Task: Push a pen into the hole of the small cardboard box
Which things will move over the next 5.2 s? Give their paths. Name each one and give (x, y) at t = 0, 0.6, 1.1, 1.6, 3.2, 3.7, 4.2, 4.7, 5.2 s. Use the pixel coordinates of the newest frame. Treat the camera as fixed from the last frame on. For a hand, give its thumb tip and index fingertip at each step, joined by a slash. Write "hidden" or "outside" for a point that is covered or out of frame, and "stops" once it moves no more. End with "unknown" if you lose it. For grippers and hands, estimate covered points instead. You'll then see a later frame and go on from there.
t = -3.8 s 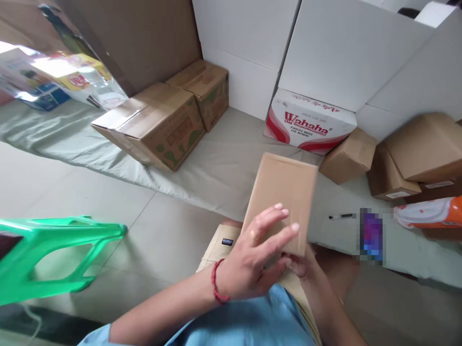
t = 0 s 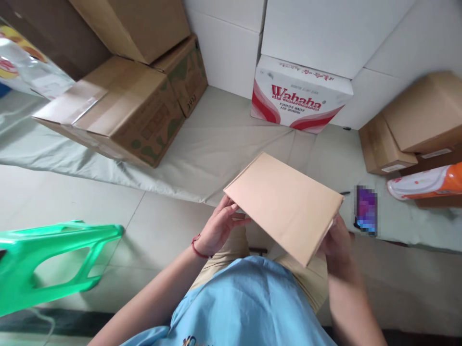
small brown cardboard box with corner hole: (284, 207) (271, 222) (306, 217) (309, 238) (307, 221) (290, 214) (305, 223) (309, 220) (310, 217)
pen with translucent barrel: (346, 193) (346, 193) (346, 193) (346, 193) (346, 193) (346, 193) (346, 193) (364, 183) (409, 160)
left hand: (237, 205)/(242, 193) (222, 205)/(236, 205) (253, 241)/(256, 212) (256, 250)/(263, 209) (265, 254)/(284, 232) (263, 240)/(259, 209) (294, 265)/(309, 253) (292, 256)/(310, 251) (296, 254)/(311, 250)
right hand: (329, 216)/(316, 202) (325, 215)/(324, 194) unknown

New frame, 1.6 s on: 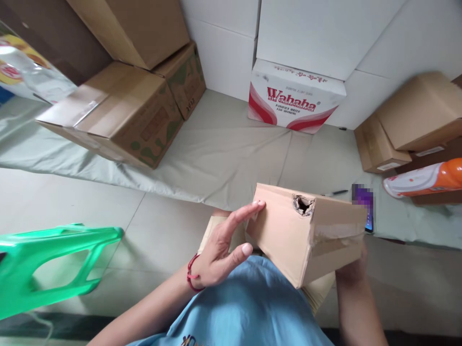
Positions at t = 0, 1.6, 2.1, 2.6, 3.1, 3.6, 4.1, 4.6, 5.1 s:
small brown cardboard box with corner hole: (305, 234) (303, 217) (286, 210) (301, 220) (304, 215) (304, 212) (303, 212) stops
pen with translucent barrel: (338, 192) (338, 192) (338, 192) (338, 192) (354, 181) (393, 153) (350, 167) (339, 171) (337, 171)
left hand: (251, 245)/(259, 205) (260, 249)/(278, 226) (258, 235)/(255, 205) (288, 259)/(302, 247) (287, 251)/(304, 245) (290, 249)/(305, 244) (294, 250)/(305, 249) (296, 252)/(304, 252) (294, 248)/(303, 249)
right hand: (357, 229)/(337, 226) (357, 223)/(340, 214) (349, 227)/(343, 235) (326, 200)/(321, 196) (335, 193)/(332, 194) (405, 150)/(407, 150) (316, 169)/(310, 175) (313, 171)/(308, 180) (312, 172)/(306, 183)

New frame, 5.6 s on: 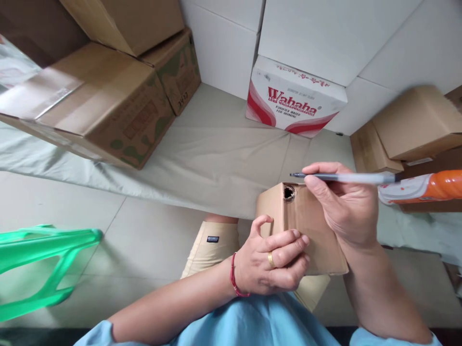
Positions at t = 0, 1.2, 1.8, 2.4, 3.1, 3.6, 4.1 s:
pen with translucent barrel: (343, 177) (333, 165) (327, 164) (332, 165) (329, 182) (327, 181) (383, 198)
left hand: (294, 264)/(305, 266) (294, 264)/(305, 266) (296, 268)/(304, 266) (296, 267)/(303, 266) (294, 266)/(302, 268) (295, 267)/(303, 267) (285, 264)/(296, 257)
right hand: (308, 176)/(305, 176) (304, 174)/(302, 182) (303, 174)/(302, 185) (302, 176)/(302, 184) (299, 190)/(298, 203) (301, 186)/(300, 198) (359, 183)/(353, 178)

